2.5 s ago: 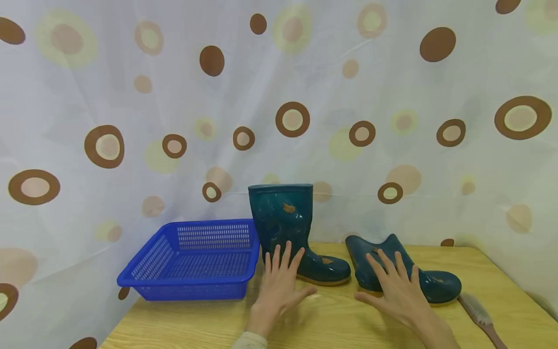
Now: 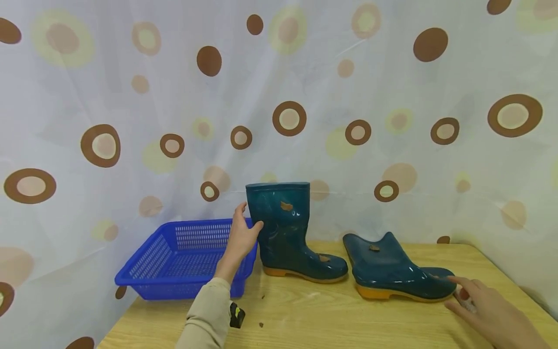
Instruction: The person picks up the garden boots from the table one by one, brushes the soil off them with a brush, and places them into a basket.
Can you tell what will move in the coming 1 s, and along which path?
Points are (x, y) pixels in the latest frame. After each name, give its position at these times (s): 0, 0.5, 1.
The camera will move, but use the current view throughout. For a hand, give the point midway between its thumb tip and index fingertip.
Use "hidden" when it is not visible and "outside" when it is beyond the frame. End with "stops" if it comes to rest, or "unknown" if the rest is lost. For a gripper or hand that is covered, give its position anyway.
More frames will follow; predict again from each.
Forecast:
right hand: (443, 286) (449, 287) (452, 297)

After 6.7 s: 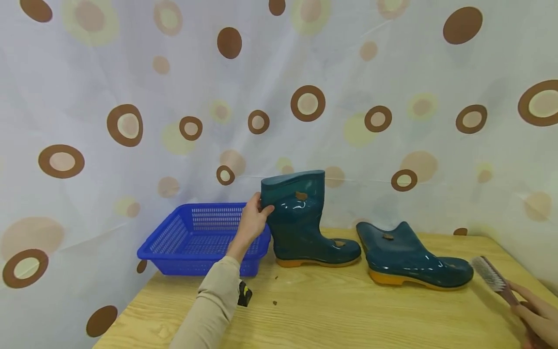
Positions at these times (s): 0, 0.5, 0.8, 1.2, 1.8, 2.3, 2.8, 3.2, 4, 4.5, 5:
dark teal rubber garden boot: (301, 225) (300, 226) (300, 226) (299, 227) (300, 230) (303, 238) (308, 244) (309, 248) (316, 262) stops
pink handled scrub brush: hidden hidden hidden (502, 276) (486, 260) (467, 247) (447, 244) (435, 242) (408, 238) (391, 236) (376, 235)
left hand: (278, 199) (279, 199) (279, 199) (279, 200) (281, 201) (284, 204) (288, 208) (288, 211) (293, 216) (291, 219) (292, 222)

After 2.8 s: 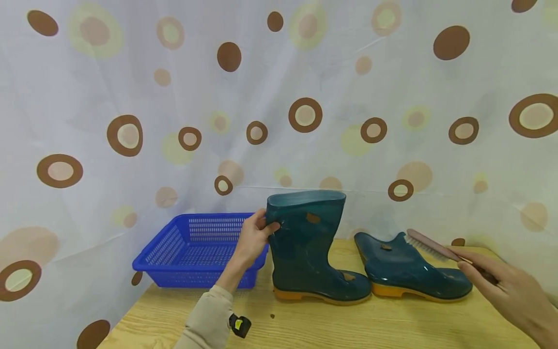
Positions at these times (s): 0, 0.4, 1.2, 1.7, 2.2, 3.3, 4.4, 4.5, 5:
dark teal rubber garden boot: (307, 253) (308, 256) (315, 272) stops
pink handled scrub brush: (445, 252) (433, 250) (406, 246) (389, 243) (374, 242) (359, 247) (353, 257) stops
left hand: (287, 216) (287, 219) (291, 225) (290, 228) (290, 231) stops
right hand: (455, 256) (442, 250) (415, 245) (395, 244) (380, 244) (370, 249) (363, 258) stops

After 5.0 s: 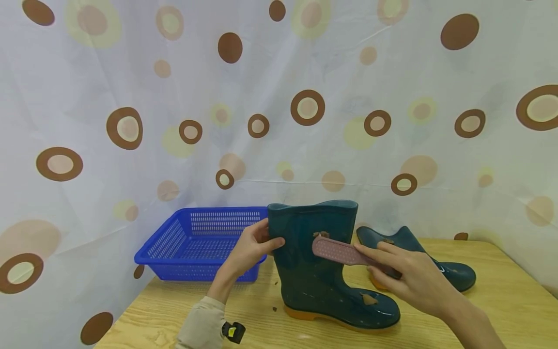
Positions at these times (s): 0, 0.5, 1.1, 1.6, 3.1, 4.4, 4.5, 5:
pink handled scrub brush: (355, 256) (362, 246) (367, 238) (361, 246) (366, 243) (353, 258) (353, 258) (363, 243)
right hand: (365, 256) (374, 248) (377, 239) (371, 249) (379, 247) (363, 259) (363, 260) (374, 245)

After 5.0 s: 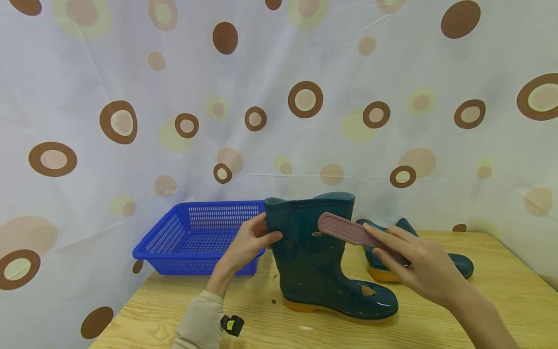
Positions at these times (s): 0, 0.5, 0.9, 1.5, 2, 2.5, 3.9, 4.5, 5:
pink handled scrub brush: (361, 237) (360, 240) (360, 243) (361, 249) (366, 246) (363, 245) (366, 251) (389, 242) (389, 251)
right hand: (371, 239) (370, 243) (371, 246) (372, 250) (377, 247) (374, 247) (376, 252) (398, 244) (397, 252)

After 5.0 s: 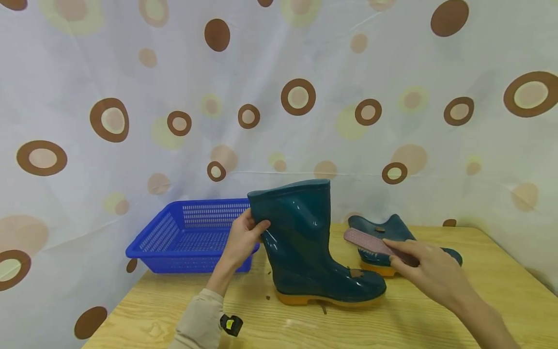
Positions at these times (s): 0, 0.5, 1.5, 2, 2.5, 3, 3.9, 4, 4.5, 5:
pink handled scrub brush: (380, 246) (370, 255) (366, 264) (372, 266) (363, 265) (369, 268) (375, 265) (372, 264) (373, 269) (376, 269)
right hand: (388, 247) (377, 254) (374, 266) (379, 267) (373, 266) (378, 269) (383, 266) (381, 266) (382, 270) (385, 269)

